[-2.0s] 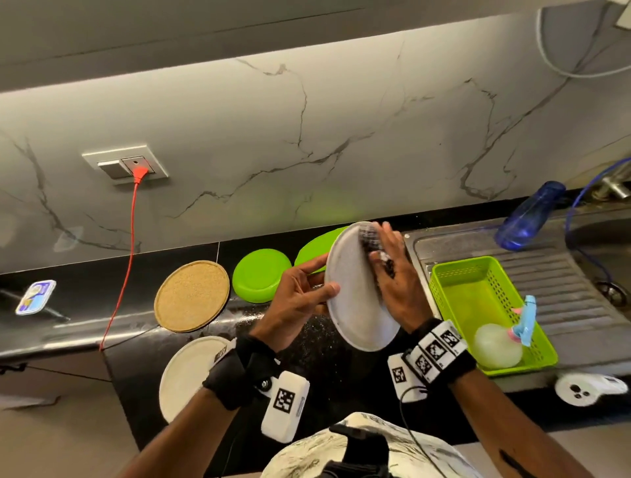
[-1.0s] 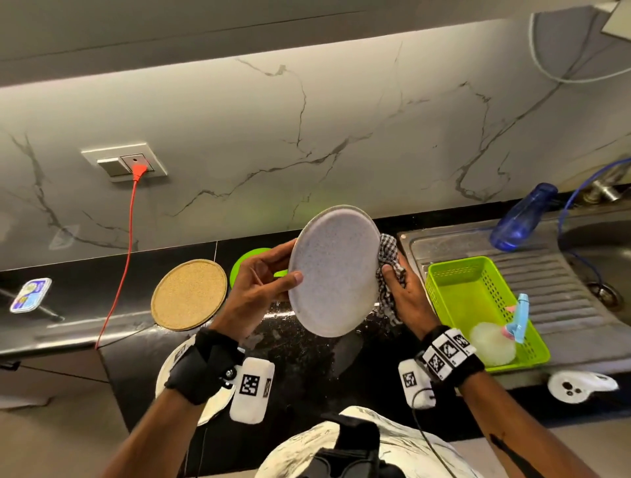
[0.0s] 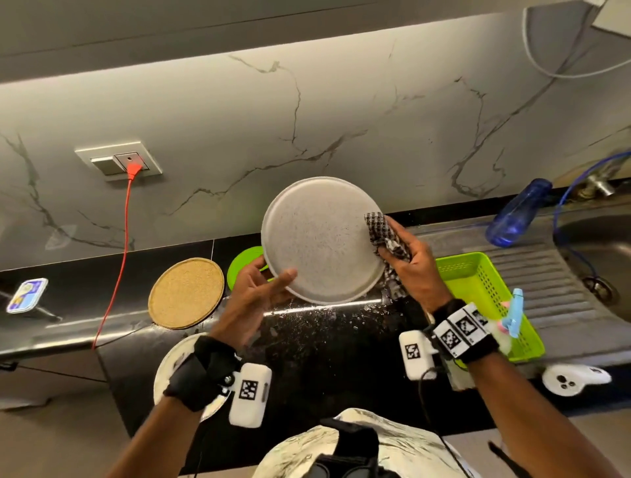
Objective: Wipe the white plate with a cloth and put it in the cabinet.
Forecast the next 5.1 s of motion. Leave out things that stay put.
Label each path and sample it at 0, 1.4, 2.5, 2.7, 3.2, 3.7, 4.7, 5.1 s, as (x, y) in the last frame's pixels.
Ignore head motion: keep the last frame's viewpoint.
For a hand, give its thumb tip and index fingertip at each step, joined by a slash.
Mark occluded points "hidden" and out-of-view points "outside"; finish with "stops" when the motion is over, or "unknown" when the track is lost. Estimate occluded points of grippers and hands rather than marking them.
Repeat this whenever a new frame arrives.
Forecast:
white plate: (323, 239) (336, 248) (334, 251) (340, 258) (325, 230) (329, 244) (336, 265) (338, 269)
black-and-white checkered cloth: (386, 246) (391, 228) (411, 243) (411, 232) (367, 254) (369, 264) (452, 265) (449, 266)
left hand: (295, 276)/(290, 254) (302, 268)/(297, 243) (284, 230)/(290, 226) (289, 236)/(297, 227) (285, 232)/(289, 223) (314, 244)/(310, 238) (315, 259)/(312, 252) (318, 261)/(314, 256)
right hand: (378, 251)/(384, 217) (384, 234)/(387, 205) (404, 255)/(390, 220) (401, 244)/(391, 211) (366, 273)/(374, 230) (365, 273)/(366, 247) (466, 249)/(465, 257) (447, 244)/(464, 243)

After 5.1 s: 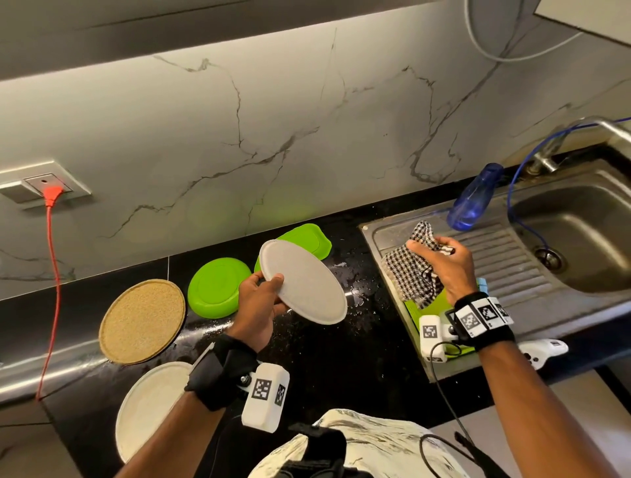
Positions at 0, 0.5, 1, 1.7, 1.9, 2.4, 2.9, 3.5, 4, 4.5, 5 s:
white plate: (303, 282) (305, 282) (304, 283) (301, 278) (303, 264) (225, 169) hidden outside outside outside outside
black-and-white checkered cloth: (414, 266) (430, 245) (390, 280) (387, 281) (394, 292) stops
left hand: (280, 277)/(276, 270) (282, 276)/(280, 269) (280, 278)/(278, 272) (275, 274)/(271, 265) (269, 267)/(274, 254) (57, 208)/(40, 145) outside outside outside outside (140, 397)/(137, 376)
right hand: (410, 243)/(427, 239) (446, 246)/(450, 234) (391, 293)/(395, 282) (375, 279)/(380, 267) (334, 258)/(350, 217) (314, 148)/(307, 126) unknown

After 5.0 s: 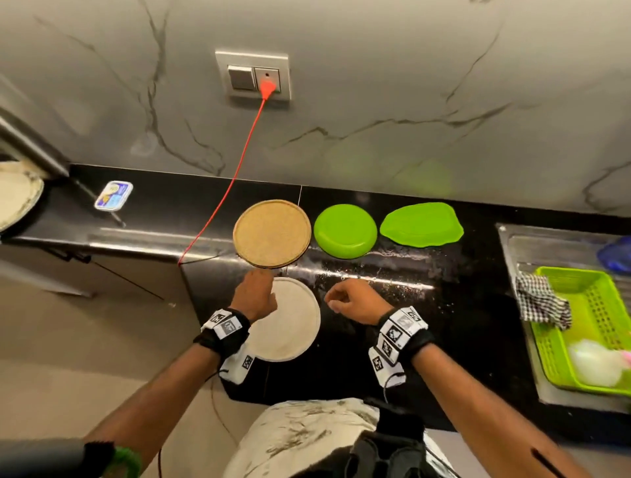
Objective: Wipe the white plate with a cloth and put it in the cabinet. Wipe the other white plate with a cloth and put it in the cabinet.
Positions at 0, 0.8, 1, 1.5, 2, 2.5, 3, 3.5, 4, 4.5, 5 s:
white plate: (282, 319) (293, 308) (312, 290) (374, 285) (434, 299) (494, 272) (487, 269) (502, 263) (504, 258) (518, 250) (521, 233)
black-and-white checkered cloth: (541, 301) (541, 301) (541, 301) (541, 301) (541, 301) (535, 296) (555, 288) (541, 244) (508, 243) (497, 227) (512, 217)
left hand: (274, 296)/(273, 278) (269, 280)/(271, 279) (293, 262)/(298, 261) (344, 280)/(350, 271) (393, 292)/(382, 299) (458, 277)/(454, 279) (452, 273)/(453, 272) (460, 263)/(470, 259) (472, 256)/(481, 253) (473, 243)/(485, 241) (476, 230)/(488, 224)
right hand: (331, 305)/(326, 305) (332, 314)/(333, 308) (354, 299)/(362, 280) (417, 287)/(411, 278) (470, 290)/(473, 274) (536, 328)/(545, 285) (564, 306)/(563, 287) (537, 252)/(544, 242) (501, 249)/(507, 220) (492, 239)/(494, 196) (492, 233)/(497, 190)

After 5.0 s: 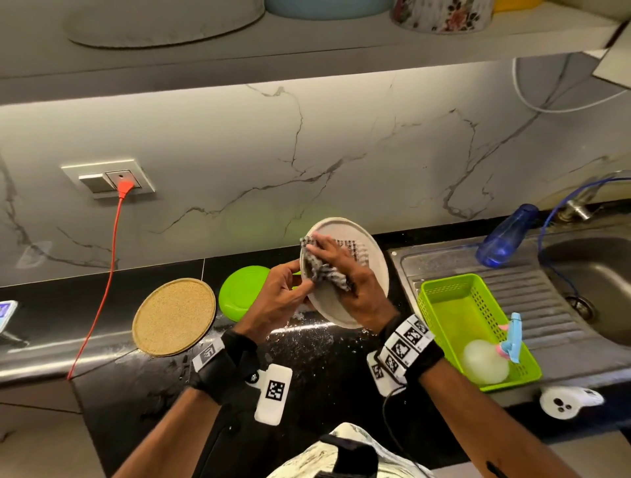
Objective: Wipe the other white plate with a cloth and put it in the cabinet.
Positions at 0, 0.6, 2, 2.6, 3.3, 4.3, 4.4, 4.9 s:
white plate: (345, 273) (334, 259) (328, 260) (345, 277) (344, 275) (332, 255) (336, 256) (342, 282)
black-and-white checkered cloth: (333, 261) (320, 264) (358, 275) (306, 256) (337, 257) (312, 276) (314, 274) (352, 226)
left hand: (315, 278)/(325, 270) (294, 273)/(316, 256) (296, 262)/(295, 233) (312, 269)/(315, 250) (310, 263)/(320, 240) (274, 236)/(307, 243) (281, 237)/(309, 244) (318, 293)/(318, 251)
right hand: (327, 277)/(315, 241) (305, 284)/(300, 245) (360, 278)/(359, 246) (310, 268)/(311, 223) (335, 283)/(323, 237) (304, 300)/(287, 260) (305, 294)/(292, 251) (363, 237)/(351, 196)

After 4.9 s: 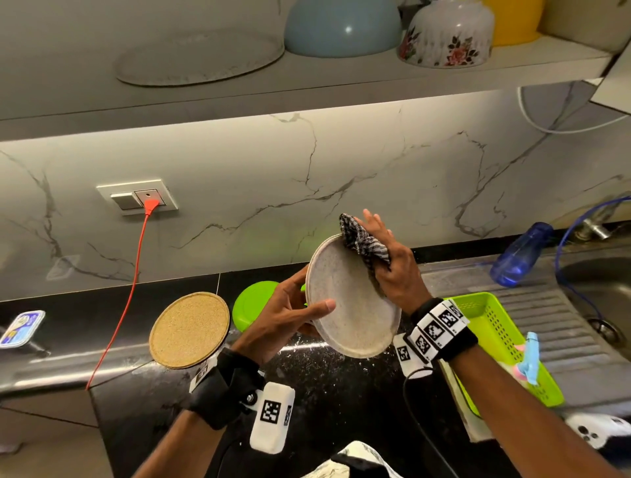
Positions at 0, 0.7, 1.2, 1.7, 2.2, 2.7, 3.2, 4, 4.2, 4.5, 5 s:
white plate: (353, 296) (333, 273) (342, 278) (323, 264) (349, 291) (349, 299) (338, 294) (327, 274) (334, 296) (348, 309) (342, 292)
black-and-white checkered cloth: (363, 242) (326, 301) (342, 264) (348, 302) (366, 258) (336, 270) (395, 292) (344, 323) (391, 274) (359, 264) (319, 291)
left hand: (330, 306)/(330, 266) (282, 257)/(302, 257) (305, 262)/(322, 258) (277, 251)/(295, 253) (311, 274)/(321, 266) (323, 282)/(333, 266) (310, 275)/(320, 259) (298, 263)/(313, 267) (298, 269)/(316, 272) (313, 272)/(336, 278) (264, 255)/(330, 266)
right hand: (374, 253)/(362, 214) (325, 329)/(297, 297) (344, 288)/(329, 248) (353, 325)/(337, 296) (378, 274)/(365, 235) (349, 291)/(331, 248) (381, 290)/(382, 277) (341, 333)/(331, 297) (385, 268)/(392, 249) (361, 279)/(355, 242) (313, 322)/(303, 277)

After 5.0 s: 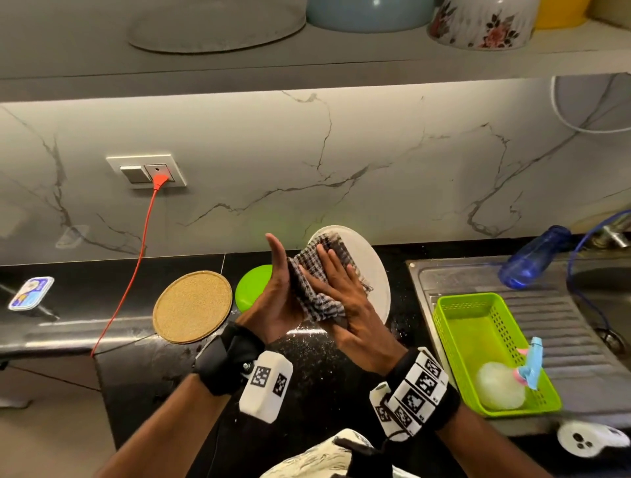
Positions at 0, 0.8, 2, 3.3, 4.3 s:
white plate: (347, 282) (350, 294) (329, 250) (349, 287) (347, 304)
black-and-white checkered cloth: (323, 279) (370, 248) (360, 296) (391, 264) (360, 245)
left hand: (270, 239)/(336, 255) (305, 254)/(333, 262) (281, 232)/(304, 232) (310, 251)/(331, 247) (322, 256)/(349, 262)
right hand: (315, 310)/(308, 264) (371, 259)/(373, 224) (367, 318)/(358, 283) (386, 269)/(388, 238) (355, 259)/(365, 219)

